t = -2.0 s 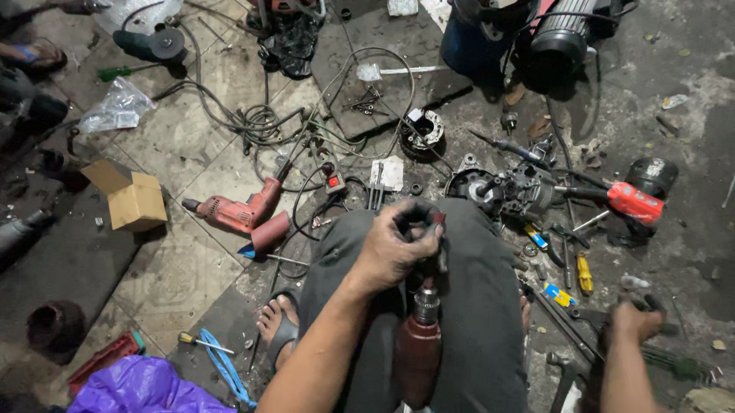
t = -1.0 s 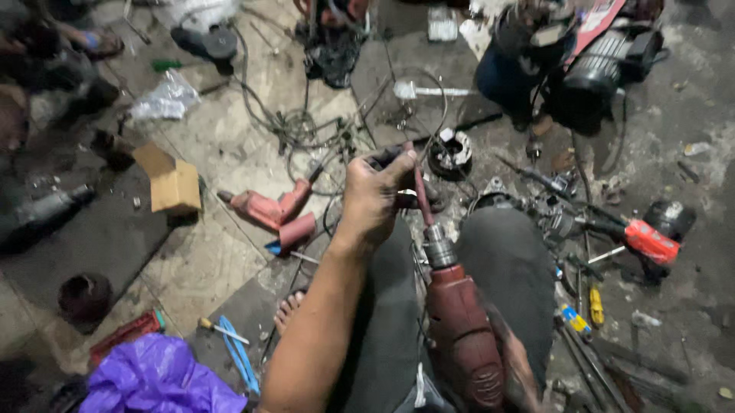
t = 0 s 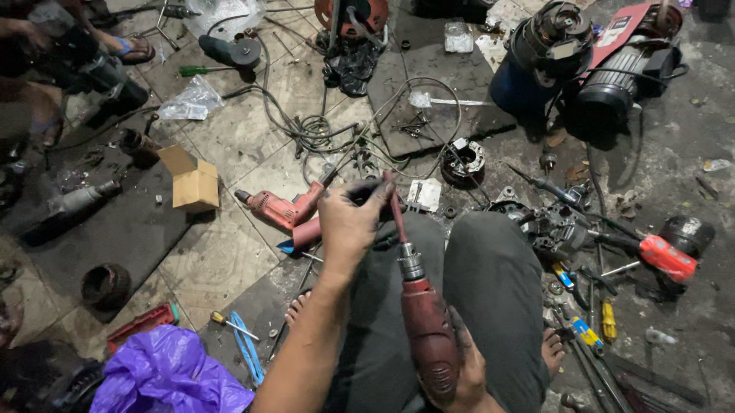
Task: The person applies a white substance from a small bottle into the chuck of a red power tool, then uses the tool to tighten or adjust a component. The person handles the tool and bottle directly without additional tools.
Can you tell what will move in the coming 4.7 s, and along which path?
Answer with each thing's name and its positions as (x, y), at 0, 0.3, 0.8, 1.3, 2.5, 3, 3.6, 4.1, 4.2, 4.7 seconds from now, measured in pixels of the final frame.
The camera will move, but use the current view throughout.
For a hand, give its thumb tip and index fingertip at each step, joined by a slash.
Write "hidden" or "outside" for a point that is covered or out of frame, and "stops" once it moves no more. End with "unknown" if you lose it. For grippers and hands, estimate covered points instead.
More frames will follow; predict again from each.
dark red power drill with sanding rod: (426, 319) (431, 317) (434, 307) (438, 307) (538, 250) (525, 252) hidden hidden hidden hidden
left hand: (390, 185)/(384, 183) (381, 184)/(385, 181) (390, 201)/(409, 200) (397, 219)/(420, 219) (515, 314)/(508, 288) (507, 294)/(494, 278) (463, 264)/(464, 247) (404, 181)/(420, 168) (401, 170)/(418, 160) (388, 189)/(410, 181)
right hand: (422, 350)/(460, 303) (424, 352)/(463, 305) (424, 352)/(459, 306) (429, 355)/(466, 311) (555, 307)/(531, 258) (537, 311)/(517, 272) unknown

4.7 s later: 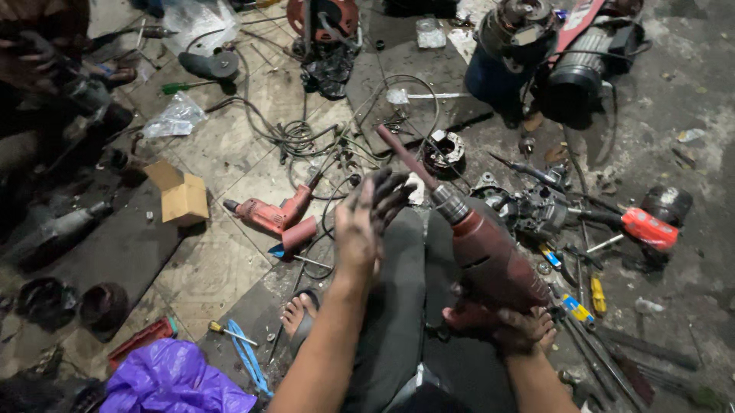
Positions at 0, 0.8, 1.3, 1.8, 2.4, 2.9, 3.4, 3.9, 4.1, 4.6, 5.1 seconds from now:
dark red power drill with sanding rod: hidden hidden hidden hidden hidden hidden hidden (482, 213) (501, 199) (472, 205) (466, 208)
small black component with copper end: hidden hidden hidden hidden hidden (506, 169) (369, 224) (395, 212) (425, 259) stops
left hand: (365, 183)/(386, 173) (368, 181)/(394, 171) (454, 192)/(468, 178) (546, 259)/(558, 257) (557, 330)/(560, 325) (507, 151)/(509, 163) (335, 215)/(371, 215) (424, 211)/(416, 199) (452, 267)/(440, 244) (462, 273)/(442, 248) (458, 272)/(441, 243)

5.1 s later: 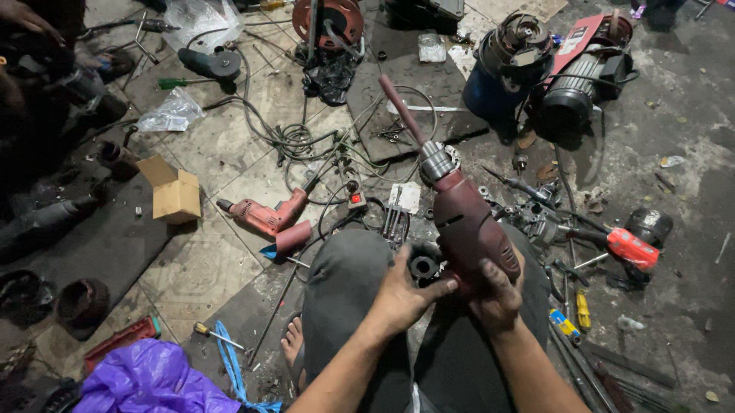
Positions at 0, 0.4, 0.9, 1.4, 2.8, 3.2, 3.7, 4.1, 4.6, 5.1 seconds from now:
dark red power drill with sanding rod: (464, 223) (485, 236) (479, 307) (438, 339) (437, 325) (432, 328) stops
small black component with copper end: (424, 266) (349, 236) (339, 215) (353, 191) (375, 206) (375, 206) (376, 202) (379, 203) stops
left hand: (451, 283)/(436, 254) (367, 245)/(366, 221) (317, 205)/(337, 200) (334, 178)/(346, 177) (363, 194)/(374, 193) (364, 193)/(377, 191) (365, 189)/(378, 188) (367, 190)/(381, 189) (376, 197)/(383, 190) (376, 197)/(386, 198)
right hand: (490, 265)/(474, 228) (498, 282)/(473, 235) (494, 327)/(465, 279) (441, 351)/(431, 302) (443, 342)/(433, 295) (440, 334)/(426, 294) (435, 339)/(424, 296) stops

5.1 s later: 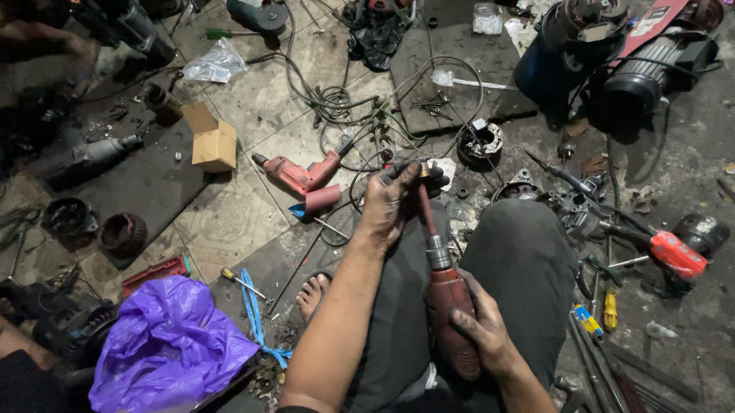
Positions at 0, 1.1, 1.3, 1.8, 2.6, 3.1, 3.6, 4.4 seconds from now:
left hand: (415, 165)/(424, 168) (426, 172)/(426, 172) (427, 172)/(427, 172) (423, 170)/(429, 173) (414, 177)/(428, 176) (420, 180)/(426, 175) (424, 183)/(428, 174) (429, 183)/(425, 179)
right hand: (455, 314)/(445, 274) (453, 315)/(443, 274) (453, 315)/(444, 271) (454, 315)/(447, 272) (460, 316)/(448, 271) (466, 300)/(446, 269) stops

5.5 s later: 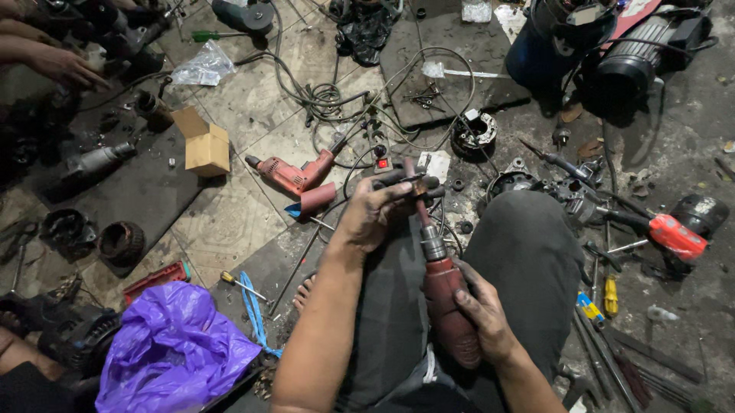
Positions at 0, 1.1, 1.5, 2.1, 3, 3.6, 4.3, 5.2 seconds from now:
dark red power drill with sanding rod: (448, 297) (450, 297) (449, 297) (446, 296) (504, 322) (510, 264) (525, 265) (425, 278)
small black component with copper end: (407, 187) (412, 182) (414, 182) (413, 181) (434, 133) (402, 159) (410, 228) (346, 196)
left hand: (406, 187)/(417, 174) (425, 180)/(427, 173) (427, 180)/(426, 175) (429, 181)/(423, 171) (438, 108)/(442, 120) (405, 136)/(404, 150) (418, 216)/(428, 220) (340, 185)/(348, 187)
right hand: (459, 292)/(443, 260) (463, 294)/(447, 260) (459, 294)/(445, 262) (455, 293)/(447, 261) (523, 322)/(522, 283) (528, 255)/(513, 225) (542, 259)/(533, 229) (420, 283)/(419, 254)

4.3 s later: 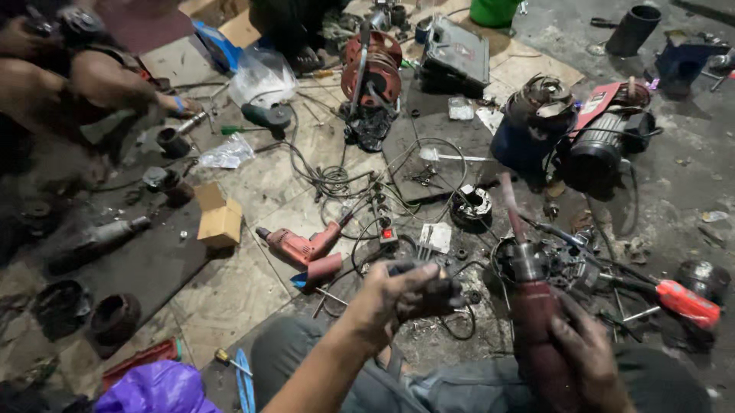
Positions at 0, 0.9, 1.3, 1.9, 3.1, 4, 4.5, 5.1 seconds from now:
dark red power drill with sanding rod: (540, 327) (437, 351) (433, 348) (431, 349) (423, 343) stops
small black component with copper end: (423, 281) (352, 265) (357, 268) (364, 276) (364, 278) (362, 277) (360, 289) (359, 288)
left hand: (430, 267)/(439, 274) (346, 254)/(353, 256) (351, 258)/(361, 259) (361, 262)/(368, 263) (371, 268)/(367, 266) (376, 269)/(374, 276) (366, 280)/(364, 274) (367, 280)/(373, 280)
right hand: (556, 318)/(541, 290) (431, 356)/(428, 326) (422, 352)/(422, 323) (420, 352)/(420, 320) (413, 352)/(418, 319) stops

